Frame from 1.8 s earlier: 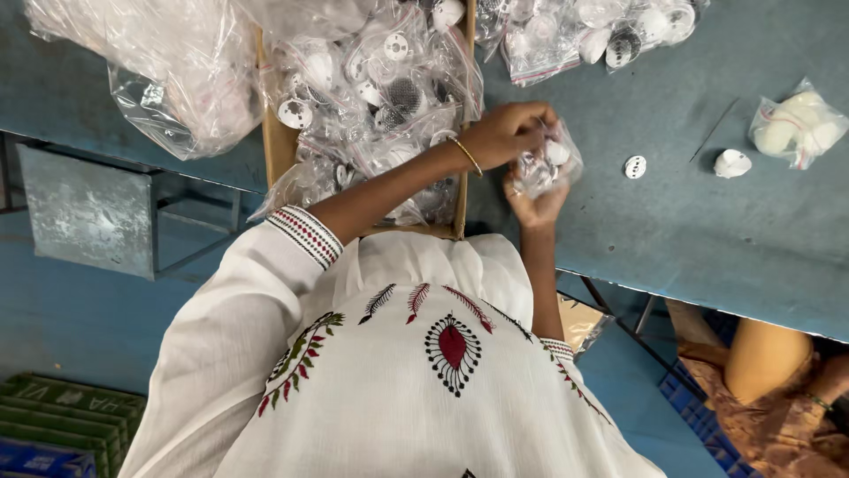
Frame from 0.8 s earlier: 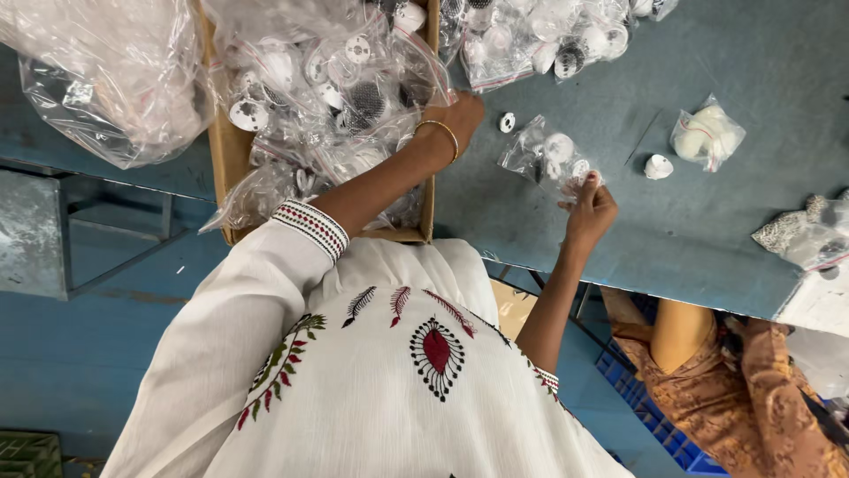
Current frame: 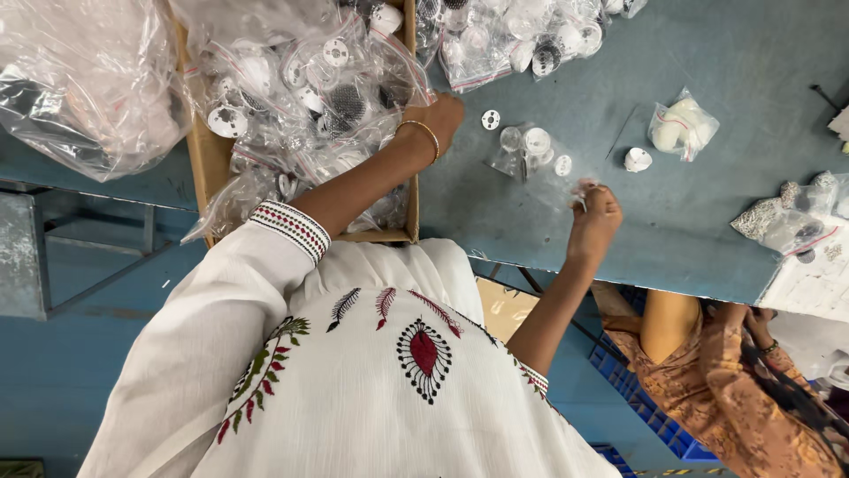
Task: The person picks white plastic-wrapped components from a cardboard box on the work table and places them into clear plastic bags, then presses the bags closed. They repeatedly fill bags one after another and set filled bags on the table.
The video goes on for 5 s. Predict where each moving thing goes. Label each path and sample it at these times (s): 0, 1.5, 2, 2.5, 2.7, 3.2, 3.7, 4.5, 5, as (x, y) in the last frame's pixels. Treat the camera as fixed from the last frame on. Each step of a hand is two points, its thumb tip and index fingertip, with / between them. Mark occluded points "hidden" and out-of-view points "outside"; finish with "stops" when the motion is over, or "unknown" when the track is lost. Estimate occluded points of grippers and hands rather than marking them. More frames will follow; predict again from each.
clear zip bag, crumpled when empty: (541, 166) (488, 162) (446, 109) (458, 157) (452, 156) (446, 141) (461, 145) (478, 139) (448, 133)
clear zip bag of white round parts: (475, 60) (475, 60) (489, 50) (493, 139) (479, 142) (473, 142) (479, 148) (539, 161) (580, 137)
left hand: (436, 135)/(445, 115) (491, 169)/(506, 109) (471, 122)/(449, 118) (468, 171)/(469, 152) (456, 166)/(458, 153) (462, 159)/(449, 148) (467, 148)/(452, 140) (510, 132)/(505, 139) (475, 107)/(467, 130)
right hand: (595, 187)/(588, 188) (529, 130)/(519, 141) (512, 54)/(503, 53) (509, 152)/(501, 155) (500, 155)/(491, 162) (481, 157)/(473, 164) (484, 164)/(478, 184) (575, 165)/(554, 140) (607, 155)/(595, 144)

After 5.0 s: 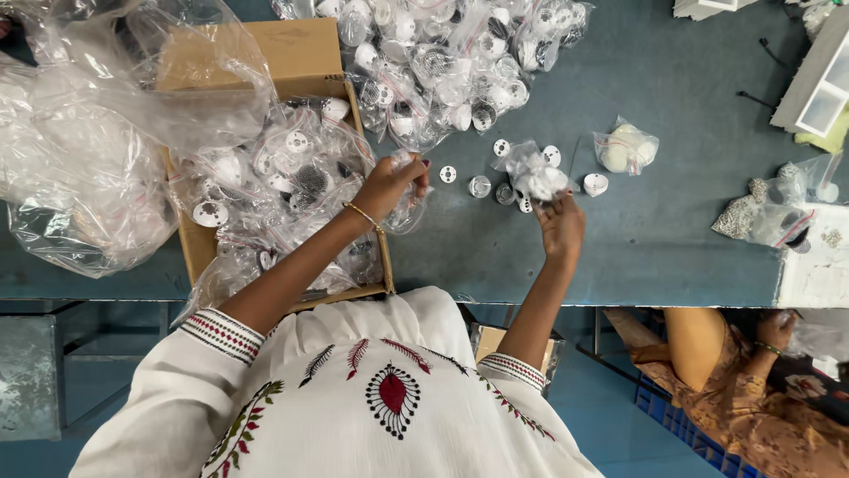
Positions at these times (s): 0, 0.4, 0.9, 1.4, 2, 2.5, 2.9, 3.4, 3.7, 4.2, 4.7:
clear zip bag, crumpled when empty: (406, 190) (406, 190) (405, 191) (401, 189) (404, 189) (414, 184) (414, 195) (416, 180) (439, 176) (421, 212) (410, 222)
clear zip bag of white round parts: (536, 174) (526, 164) (526, 165) (546, 167) (558, 171) (430, 184) hidden hidden hidden hidden hidden
clear zip bag of white round parts: hidden hidden hidden hidden (491, 105) (491, 105) (499, 94) (522, 120) (491, 198) (448, 209) (433, 199)
left hand: (424, 163)/(423, 184) (421, 164)/(419, 186) (422, 172)/(418, 191) (418, 173)/(415, 190) (421, 176)/(423, 177) (436, 178)/(424, 179) (432, 182)/(425, 172) (451, 171)/(448, 168) (463, 182)/(469, 158) (451, 215)/(430, 202) (445, 211)/(423, 210)
right hand: (564, 184)/(552, 177) (547, 174)/(540, 178) (535, 177)/(535, 195) (577, 164)/(565, 178) (601, 181)/(596, 195) (481, 148)/(484, 137) (465, 104)/(492, 67) (535, 114)/(534, 107) (503, 192)/(494, 168) (472, 207)/(467, 209) (448, 208)/(440, 215)

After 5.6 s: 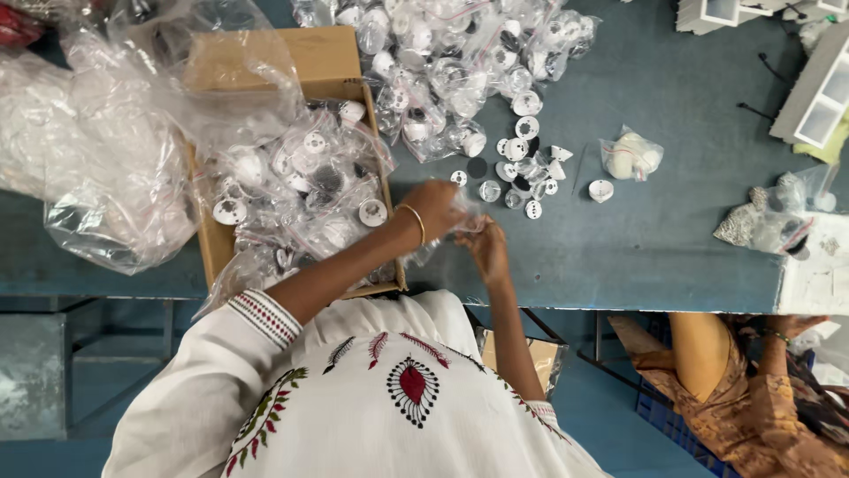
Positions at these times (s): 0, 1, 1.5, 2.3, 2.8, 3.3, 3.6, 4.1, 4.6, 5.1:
clear zip bag, crumpled when empty: (446, 220) (426, 182) (425, 184) (428, 179) (425, 182) (429, 182) (433, 185) (443, 191) (425, 203) (420, 204)
clear zip bag of white round parts: (466, 216) (532, 178) (536, 174) (528, 168) (439, 175) hidden hidden hidden hidden hidden
clear zip bag of white round parts: (464, 138) (464, 138) (464, 138) (464, 138) (464, 138) (464, 132) (494, 149) (465, 214) (454, 226) (447, 217)
left hand: (470, 212)/(456, 199) (439, 177)/(426, 166) (440, 181)/(431, 163) (450, 183)/(441, 151) (450, 186)/(443, 165) (433, 184)/(445, 171) (444, 182)/(437, 173) (458, 204)/(457, 186) (446, 210)/(424, 200) (435, 214)/(419, 200)
right hand: (488, 216)/(474, 215) (559, 182)/(540, 196) (582, 175)/(571, 180) (568, 190)/(575, 189) (455, 168)/(452, 157) (456, 127)/(472, 98) (506, 140)/(507, 126) (470, 210)/(460, 208) (456, 222)/(445, 221) (461, 207)/(458, 203)

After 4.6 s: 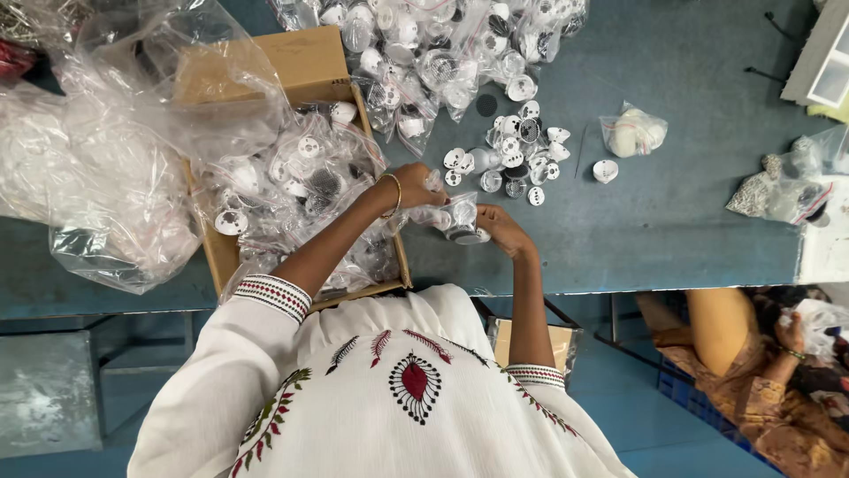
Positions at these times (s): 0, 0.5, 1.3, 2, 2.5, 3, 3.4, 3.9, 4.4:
clear zip bag, crumpled when empty: (427, 197) (423, 199) (377, 175) (378, 182) (373, 166) (403, 171) (364, 153) (376, 176) (375, 176)
clear zip bag of white round parts: (459, 218) (452, 209) (386, 197) (397, 197) (411, 194) (424, 200) (454, 164) (488, 160) (489, 163)
left hand: (449, 202)/(426, 194) (439, 207)/(421, 194) (394, 190)/(395, 197) (395, 192)/(387, 192) (391, 181)/(378, 175) (421, 187)/(410, 186) (381, 155)/(373, 154) (390, 175)/(377, 171) (390, 174)/(377, 171)
right hand: (460, 214)/(449, 213) (464, 198)/(462, 194) (404, 192)/(391, 199) (407, 197)/(420, 207) (426, 207)/(440, 210) (462, 186)/(427, 176) (491, 184)/(474, 171) (487, 174)/(512, 172) (506, 178)/(504, 185)

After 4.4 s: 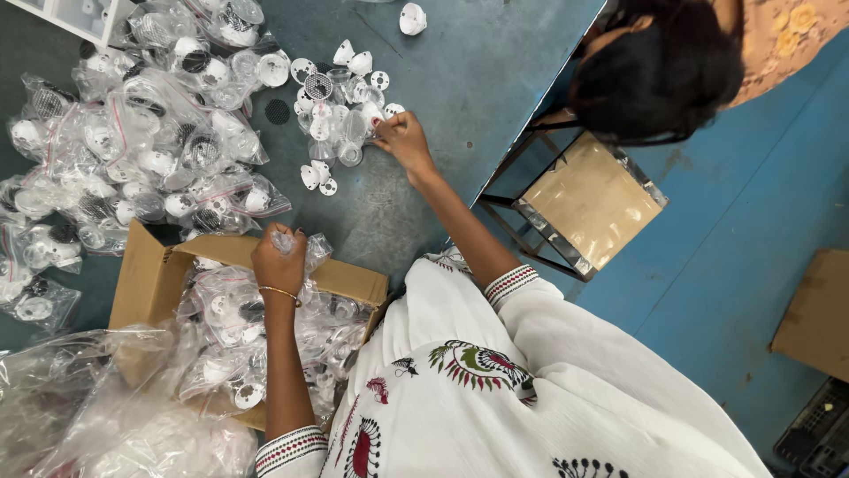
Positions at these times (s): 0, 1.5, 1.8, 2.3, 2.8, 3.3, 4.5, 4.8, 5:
clear zip bag of white round parts: (350, 125) (281, 112) (284, 105) (337, 114) (359, 115) (360, 107) (373, 136) (323, 220) (317, 225)
left hand: (300, 231)/(291, 241) (298, 230)/(289, 238) (298, 229)/(289, 237) (302, 228)/(293, 236) (307, 227)/(298, 235) (312, 228)/(302, 234) (306, 226)/(294, 232) (310, 226)/(288, 211) (319, 227)/(301, 208)
right hand: (375, 118)/(384, 121) (304, 108)/(303, 99) (321, 102)/(311, 92) (371, 81)/(363, 81) (387, 110)/(386, 84) (386, 106)/(389, 104) (366, 124)/(360, 120) (320, 198)/(313, 198) (311, 207)/(303, 216)

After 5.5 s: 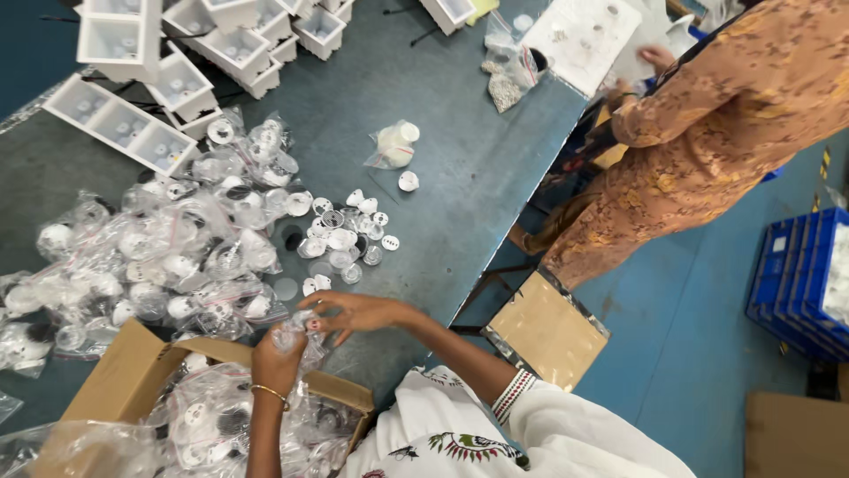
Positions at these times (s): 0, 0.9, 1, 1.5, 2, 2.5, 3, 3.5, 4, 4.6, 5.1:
clear zip bag, crumpled when empty: (292, 339) (280, 362) (286, 368) (268, 403) (215, 437) (238, 357) (283, 343) (278, 348) (291, 391) (284, 372) (302, 376)
clear zip bag of white round parts: hidden hidden hidden hidden (244, 256) (315, 268) (317, 288) (306, 331) (324, 391) (318, 347) (353, 350)
left hand: (307, 335)/(296, 332) (263, 337)/(279, 335) (269, 341)/(290, 340) (263, 374)/(273, 367) (231, 405)/(221, 421) (263, 334)/(265, 330) (301, 324)/(297, 320) (304, 333)/(309, 333) (313, 388)/(316, 377) (305, 364)/(302, 371) (329, 371)/(328, 377)
right hand: (318, 324)/(303, 307) (297, 392)/(268, 361) (305, 382)/(281, 363) (276, 423)/(252, 411) (247, 268)/(225, 236) (324, 247)/(320, 245) (346, 263)/(336, 269) (320, 338)/(313, 326) (335, 370)/(342, 380) (346, 332)/(346, 317) (343, 337)/(312, 336)

